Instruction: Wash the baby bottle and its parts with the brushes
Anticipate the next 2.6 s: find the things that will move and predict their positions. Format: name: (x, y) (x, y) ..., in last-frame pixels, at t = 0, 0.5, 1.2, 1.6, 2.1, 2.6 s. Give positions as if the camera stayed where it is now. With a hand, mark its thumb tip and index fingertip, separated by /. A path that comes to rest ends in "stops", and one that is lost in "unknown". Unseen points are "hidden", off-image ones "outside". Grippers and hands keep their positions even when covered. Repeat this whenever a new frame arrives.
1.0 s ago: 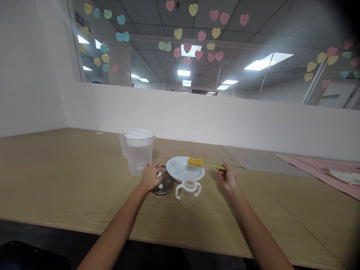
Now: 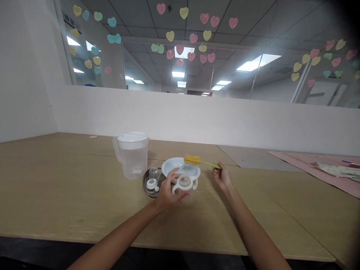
yellow sponge brush with green handle: (201, 162) (195, 163) (213, 160) (209, 169) (204, 181) (204, 181)
clear baby bottle with white handles: (184, 187) (171, 165) (168, 162) (193, 188) (191, 192) (191, 192)
left hand: (187, 191)/(179, 168) (175, 167)/(178, 156) (172, 164)/(165, 151) (197, 194)/(187, 169) (170, 167)/(170, 166) (160, 173)/(158, 175)
right hand: (218, 160)/(217, 164) (211, 160)/(206, 163) (226, 161)/(223, 163) (204, 177)/(203, 178) (206, 166)/(206, 167) (195, 161)/(194, 160)

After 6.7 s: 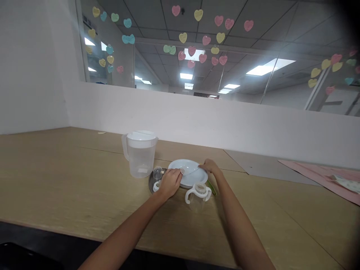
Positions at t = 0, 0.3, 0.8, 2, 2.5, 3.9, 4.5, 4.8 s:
thin wire straw brush: (192, 171) (195, 158) (185, 155) (183, 160) (179, 163) hidden (185, 175) (185, 175)
clear nipple with weighted straw: (182, 172) (178, 169) (179, 170) (180, 167) (179, 166) (183, 168) (192, 177) (190, 167)
left hand: (182, 173)/(182, 178) (179, 170)/(181, 173) (178, 169)/(182, 170) (180, 168)/(185, 170) (180, 167)/(184, 170) (183, 172)/(183, 171) (170, 171)/(173, 170) (165, 171)/(168, 171)
right hand: (200, 167)/(204, 169) (204, 145)/(206, 147) (192, 139)/(194, 141) (183, 158)/(186, 160) (177, 158)/(180, 162) (188, 170)/(185, 167) (194, 179)/(192, 179) (187, 163)/(186, 164)

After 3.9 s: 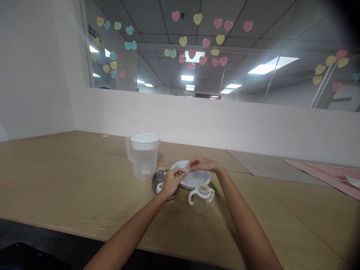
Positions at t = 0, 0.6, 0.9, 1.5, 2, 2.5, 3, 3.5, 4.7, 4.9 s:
white bottle collar ring: (160, 187) (160, 187) (160, 187) (165, 189) (166, 177) (170, 172) (178, 163) (176, 162) (180, 165) (181, 164)
clear nipple with weighted straw: (186, 169) (195, 178) (193, 168) (197, 168) (196, 169) (174, 170) (178, 165) stops
left hand: (186, 173)/(186, 172) (173, 172)/(176, 171) (168, 173)/(171, 172) (166, 174)/(167, 170) (167, 165)/(166, 161) (169, 163)/(173, 163) (177, 165)/(179, 168) (176, 165)/(177, 163) (171, 163)/(176, 164) (171, 161)/(177, 158)
right hand: (191, 171)/(188, 168) (197, 180)/(195, 180) (190, 164)/(189, 165) (200, 174)/(196, 168) (195, 175)/(193, 167) (172, 171)/(173, 168) (180, 160)/(182, 160) (177, 159)/(178, 160) (177, 161)/(180, 168) (180, 162)/(185, 165)

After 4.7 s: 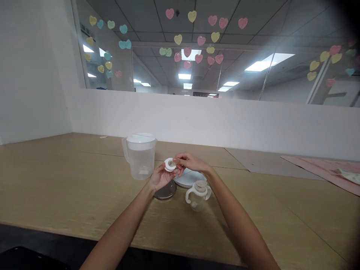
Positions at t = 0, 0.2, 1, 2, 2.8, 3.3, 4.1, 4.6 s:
white bottle collar ring: (170, 164) (173, 163) (173, 162) (201, 186) (202, 185) (203, 187) (199, 184) (197, 184)
clear nipple with weighted straw: (172, 164) (174, 163) (175, 161) (202, 179) (203, 180) (203, 181) (199, 179) (197, 180)
left hand: (167, 163)/(173, 163) (168, 161)/(173, 157) (171, 163)/(170, 156) (200, 200)/(197, 175) (202, 200)/(197, 175) (201, 198)/(200, 184) (198, 197)/(196, 178) (196, 197)/(194, 177)
right hand: (173, 160)/(176, 168) (176, 162)/(181, 164) (177, 160)/(175, 160) (205, 184)/(205, 173) (205, 176)/(202, 172) (205, 174)/(202, 172) (204, 185)/(202, 173) (194, 187)/(201, 181)

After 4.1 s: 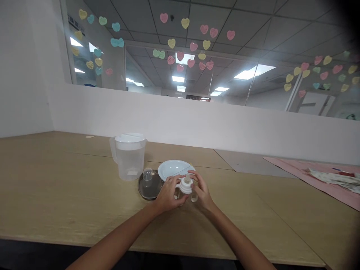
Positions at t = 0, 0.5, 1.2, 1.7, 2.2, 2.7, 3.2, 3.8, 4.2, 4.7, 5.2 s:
clear dome bottle cap: (147, 176) (147, 176) (153, 167) (169, 164) (185, 175) (184, 179) (184, 178) (186, 178) (188, 176) (192, 173) hidden
left hand: (186, 196)/(184, 178) (184, 196)/(183, 177) (157, 169)/(157, 163) (168, 171)/(163, 160) (181, 184)/(185, 170) (183, 185)/(187, 173) (183, 186)/(187, 176) (186, 196)/(181, 169) (190, 199)/(182, 172) (191, 197)/(187, 173) (188, 196)/(184, 172)
right hand: (192, 184)/(191, 172) (182, 187)/(189, 181) (183, 189)/(186, 181) (182, 192)/(185, 181) unknown

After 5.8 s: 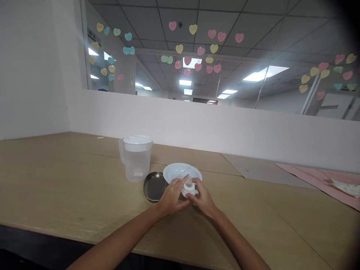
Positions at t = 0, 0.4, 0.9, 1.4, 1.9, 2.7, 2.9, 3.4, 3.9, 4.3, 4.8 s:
white bottle collar ring: (189, 188) (189, 188) (188, 185) (190, 185) (211, 160) (196, 172) (193, 174) (194, 172) (197, 170) (196, 173) (199, 172)
clear nipple with weighted straw: (190, 182) (190, 183) (188, 180) (192, 180) (215, 159) (198, 170) (196, 171) (197, 169) (200, 168) (199, 172) (201, 172)
right hand: (190, 192)/(189, 182) (191, 192)/(187, 184) (192, 189)/(189, 175) (197, 187)/(191, 176) (206, 166)/(208, 159) (194, 174)/(196, 172) (192, 176)/(191, 175) (193, 174)/(192, 174) (196, 173)/(196, 167) (193, 177)/(198, 172) (197, 175)/(201, 170)

